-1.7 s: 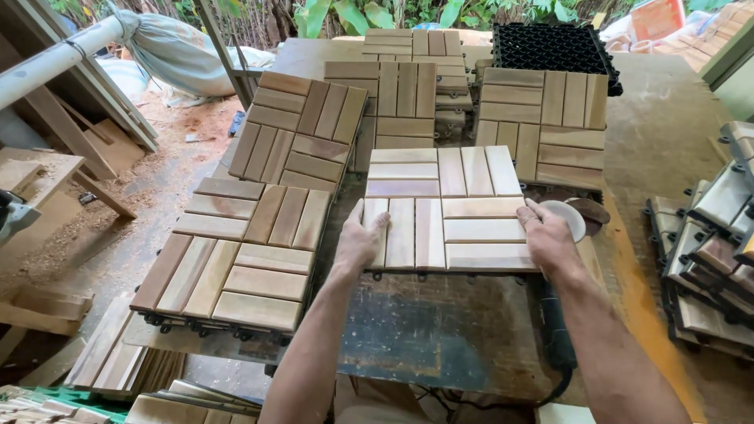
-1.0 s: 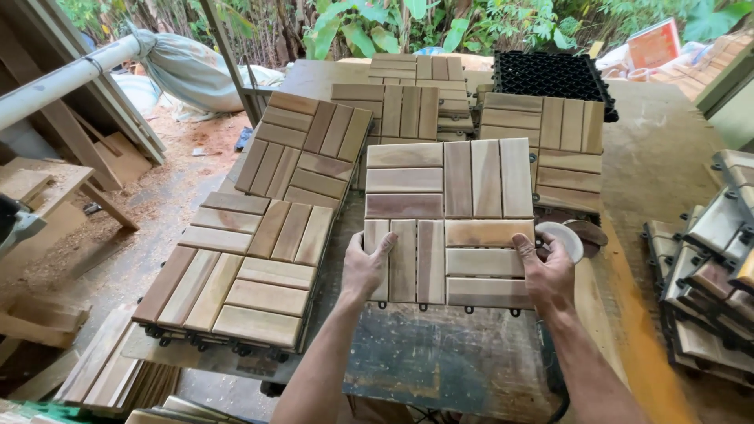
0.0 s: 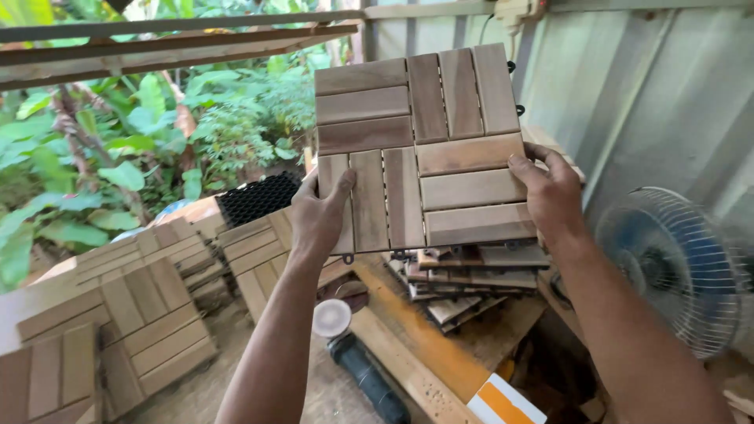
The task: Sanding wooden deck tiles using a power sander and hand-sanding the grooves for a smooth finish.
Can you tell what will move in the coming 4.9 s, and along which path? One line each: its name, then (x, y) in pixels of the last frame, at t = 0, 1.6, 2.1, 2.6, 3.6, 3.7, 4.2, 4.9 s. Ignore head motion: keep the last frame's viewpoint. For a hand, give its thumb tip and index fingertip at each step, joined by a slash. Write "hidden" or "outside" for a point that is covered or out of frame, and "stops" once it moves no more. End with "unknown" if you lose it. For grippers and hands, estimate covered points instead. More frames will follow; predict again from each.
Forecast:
wooden deck tile with pale and mauve slats: (416, 147) (487, 135) hidden hidden hidden hidden hidden hidden
left hand: (362, 169)/(346, 177) (379, 254)/(374, 237) outside outside outside outside outside outside
right hand: (509, 157)/(520, 146) (539, 130)/(551, 144) unknown

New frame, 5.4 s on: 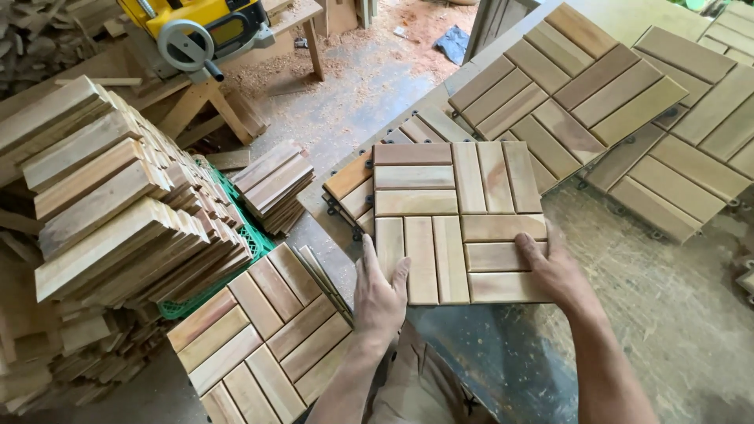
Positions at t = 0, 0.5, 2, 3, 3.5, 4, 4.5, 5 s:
wooden deck tile with reddish-brown corner slat: (458, 217) (448, 233) (605, 336) (627, 355) stops
left hand: (406, 259)/(364, 235) (361, 243)/(360, 263) (552, 328)/(502, 297) (627, 372)/(604, 308) (625, 301)/(608, 258) (632, 292)/(607, 256) (607, 283)/(589, 242) (608, 257)/(581, 234)
right hand: (514, 234)/(535, 226) (536, 278)/(519, 293) outside (631, 382)/(687, 375) (658, 294)/(718, 313) (593, 301)/(620, 271) (669, 291)/(718, 300) (538, 352)/(571, 325)

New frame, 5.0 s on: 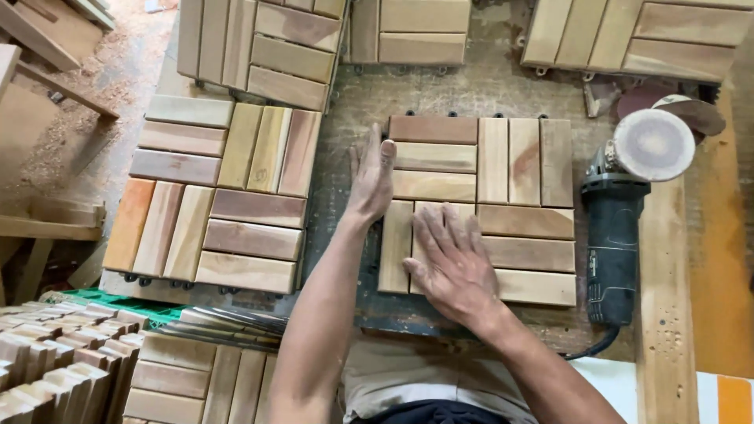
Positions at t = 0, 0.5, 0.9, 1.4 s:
wooden deck tile with reddish-brown corner slat: (477, 205) (488, 206) (496, 207) (496, 207)
left hand: (393, 136)/(377, 122) (428, 155)/(389, 121) (478, 301)/(457, 227) (473, 198)/(438, 152)
right hand: (400, 262)/(415, 215) (491, 305)/(543, 259) (495, 309)/(527, 247) (498, 198)/(531, 151)

